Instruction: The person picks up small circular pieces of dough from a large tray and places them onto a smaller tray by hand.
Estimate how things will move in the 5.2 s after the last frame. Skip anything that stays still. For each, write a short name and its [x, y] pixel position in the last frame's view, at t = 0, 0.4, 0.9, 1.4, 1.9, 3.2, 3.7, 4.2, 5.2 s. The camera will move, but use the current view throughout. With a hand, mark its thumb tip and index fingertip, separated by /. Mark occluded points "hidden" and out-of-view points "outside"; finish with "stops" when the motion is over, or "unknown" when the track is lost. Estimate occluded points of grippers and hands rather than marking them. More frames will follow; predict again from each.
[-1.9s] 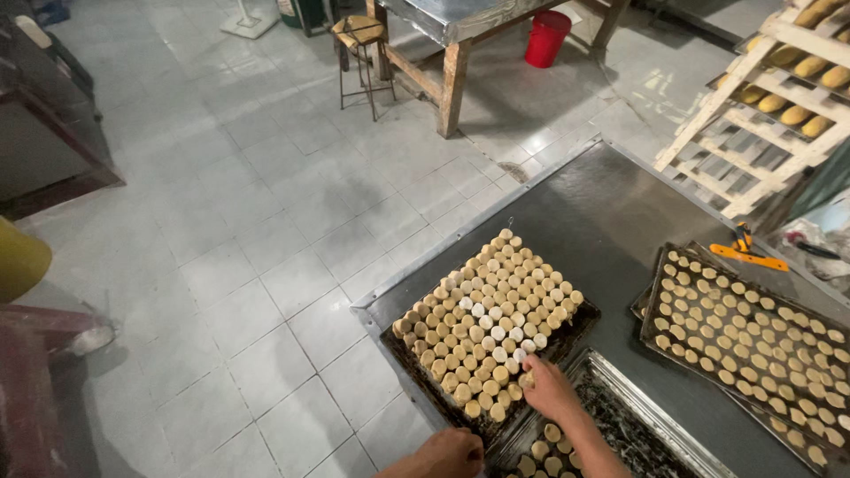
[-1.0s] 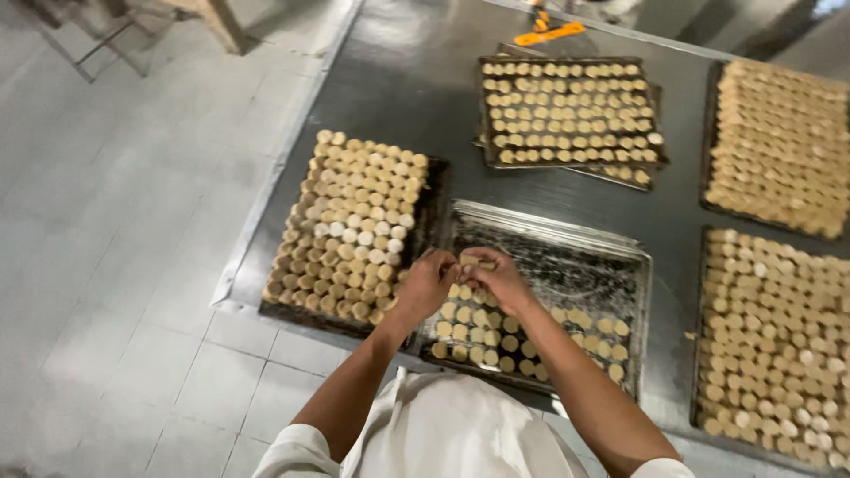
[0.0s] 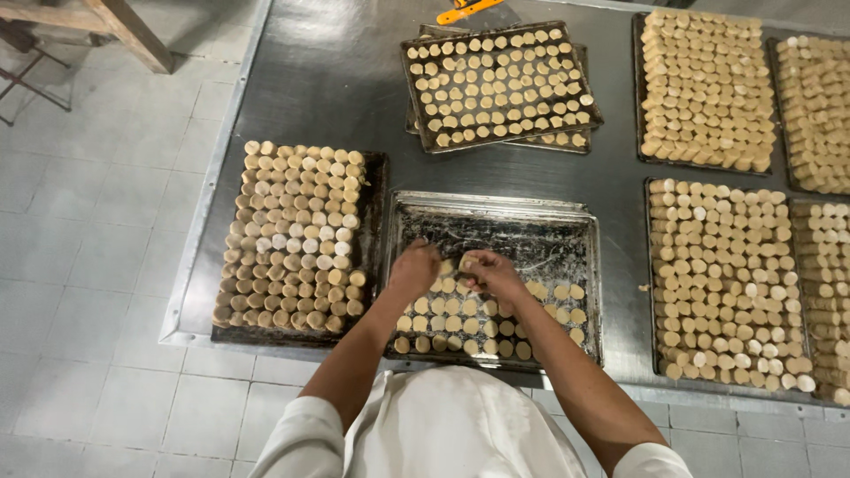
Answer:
stack of round dough pieces: [469, 266] [469, 273] [492, 274] [508, 276] [521, 273] [585, 283] [604, 285] [623, 285] [618, 267]
left hand: [437, 259]/[433, 263] [460, 266]/[459, 268] [453, 264]/[450, 274] [481, 271]/[473, 281] [512, 267]/[506, 272] [578, 283]/[570, 285] [597, 282]/[594, 286] [618, 281]/[616, 287] [619, 261]/[608, 268]
right hand: [467, 265]/[466, 257] [471, 269]/[468, 263] [492, 271]/[490, 266] [506, 273]/[502, 263] [524, 272]/[524, 272] [579, 285]/[576, 276] [600, 289]/[596, 278] [627, 287]/[628, 282] [624, 267]/[622, 270]

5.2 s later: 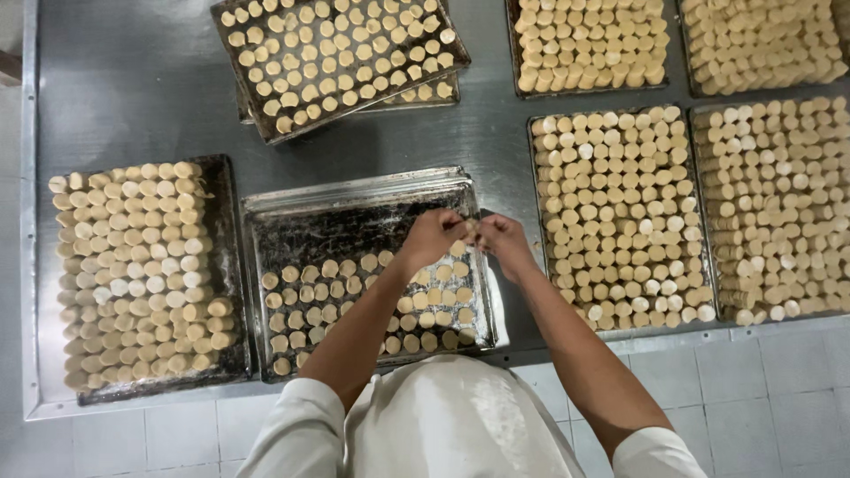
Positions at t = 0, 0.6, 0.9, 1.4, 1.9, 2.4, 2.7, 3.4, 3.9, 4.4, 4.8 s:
stack of round dough pieces: [471, 231] [456, 239] [437, 233] [408, 257] [428, 247] [406, 249] [402, 245] [382, 247] [374, 236] [367, 233] [345, 239]
left hand: [465, 228]/[459, 237] [429, 227]/[426, 239] [415, 230]/[414, 242] [371, 266]/[370, 273] [392, 276]/[393, 265] [393, 245]/[396, 250] [392, 242]/[391, 245] [367, 243]/[367, 242] [358, 240]/[352, 240] [340, 241]/[342, 236] [335, 243]/[331, 244]
right hand: [482, 227]/[479, 232] [458, 230]/[454, 233] [437, 229]/[431, 233] [404, 280]/[403, 261] [418, 252]/[416, 241] [412, 241]/[402, 240] [409, 239]/[402, 235] [379, 249]/[379, 250] [378, 234]/[380, 234] [364, 238]/[364, 226] [344, 242]/[344, 234]

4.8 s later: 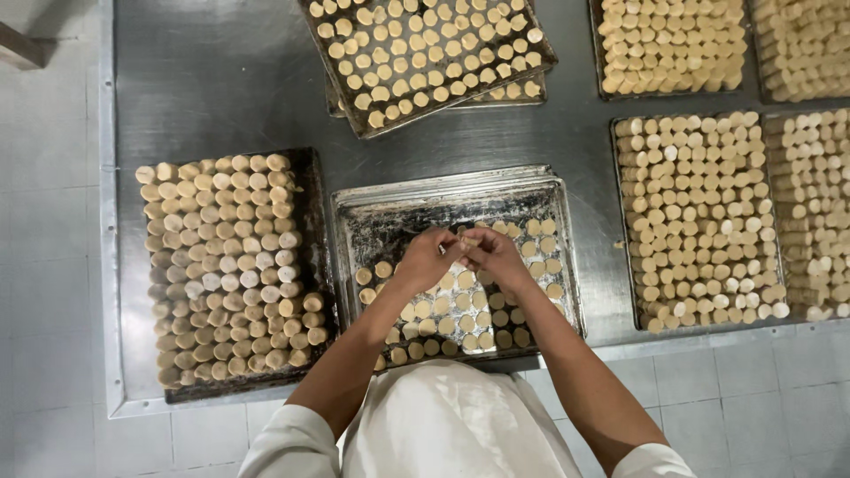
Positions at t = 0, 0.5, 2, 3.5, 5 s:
stack of round dough pieces: [466, 244] [452, 251] [411, 252] [392, 238] [415, 228]
left hand: [460, 248]/[453, 249] [440, 252]/[439, 250] [376, 252]/[372, 252] [381, 239]/[383, 239] [408, 226]/[409, 229]
right hand: [464, 247]/[461, 239] [453, 253]/[449, 241] [408, 253]/[404, 246] [394, 234]/[397, 237] [419, 225]/[419, 228]

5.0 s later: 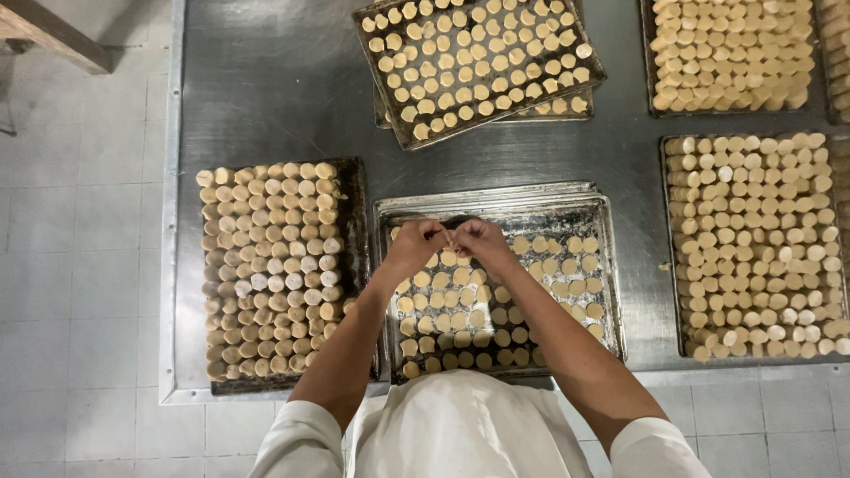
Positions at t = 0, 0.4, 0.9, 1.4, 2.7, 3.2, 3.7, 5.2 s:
stack of round dough pieces: hidden hidden hidden [333, 313] [363, 293] [376, 303] [505, 265] [556, 234]
left hand: [445, 237]/[445, 240] [447, 239]/[443, 241] [421, 251]/[418, 256] [382, 404]/[377, 401] [363, 387]/[369, 393] [359, 319]/[359, 314] [440, 262]/[436, 265] [548, 229]/[545, 228]
right hand: [455, 236]/[455, 239] [459, 231]/[457, 237] [448, 237]/[452, 235] [348, 327]/[323, 301] [366, 307]/[353, 290] [377, 303]/[373, 287] [507, 267]/[505, 254] [549, 237]/[548, 225]

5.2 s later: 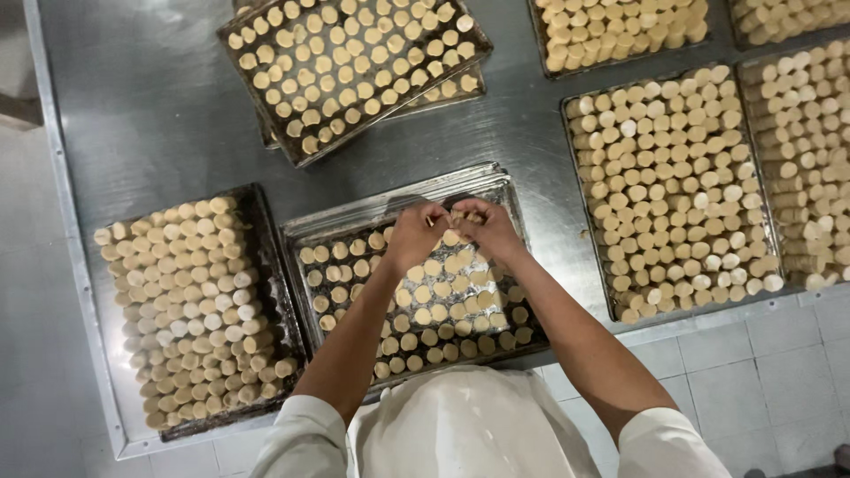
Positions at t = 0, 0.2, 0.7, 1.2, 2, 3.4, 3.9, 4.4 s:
stack of round dough pieces: [464, 218] [478, 214] [496, 207] [508, 205] [521, 195] hidden hidden hidden
dark worn baking tray: [412, 284] [412, 284] [412, 284] [412, 284] [412, 284] [479, 246] [461, 236] [465, 246]
left hand: [446, 219]/[445, 218] [443, 211]/[441, 214] [481, 206]/[473, 207] [493, 202]/[494, 200] [504, 190]/[497, 191] [400, 207]/[393, 199] unknown
right hand: [456, 223]/[455, 210] [470, 218]/[469, 205] [490, 210]/[490, 198] [508, 202]/[509, 204] [516, 199]/[523, 191] [583, 288]/[592, 277] [578, 269]/[581, 267] [578, 262]/[571, 261]

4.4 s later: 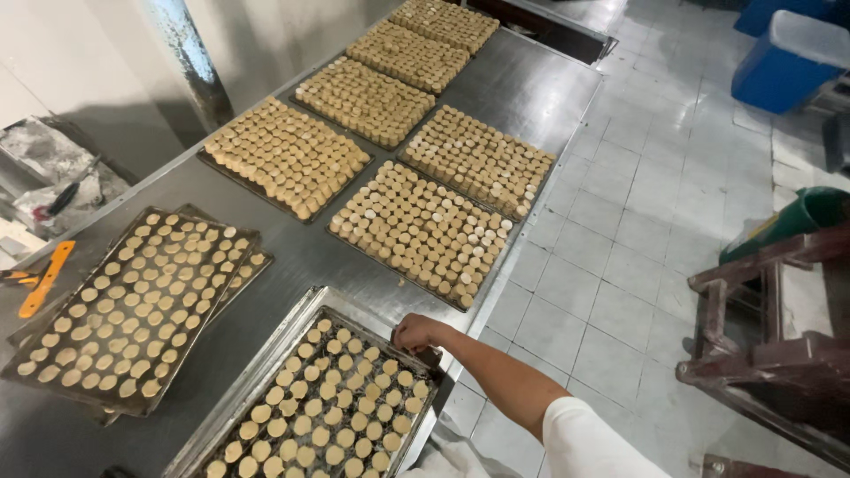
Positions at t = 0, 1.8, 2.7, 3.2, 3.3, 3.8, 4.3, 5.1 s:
stack of round dough pieces: hidden [356, 349] [441, 370] [434, 366] [435, 361] [431, 358] [429, 361] [419, 386]
dark worn baking tray: [325, 409] [164, 317] stops
right hand: [401, 344]/[398, 347] [350, 336]/[349, 339] [442, 365]/[441, 368] [435, 360]/[435, 363] [435, 357]/[435, 356] [432, 364]/[423, 356] [430, 368]/[422, 363] [422, 392]/[407, 386]

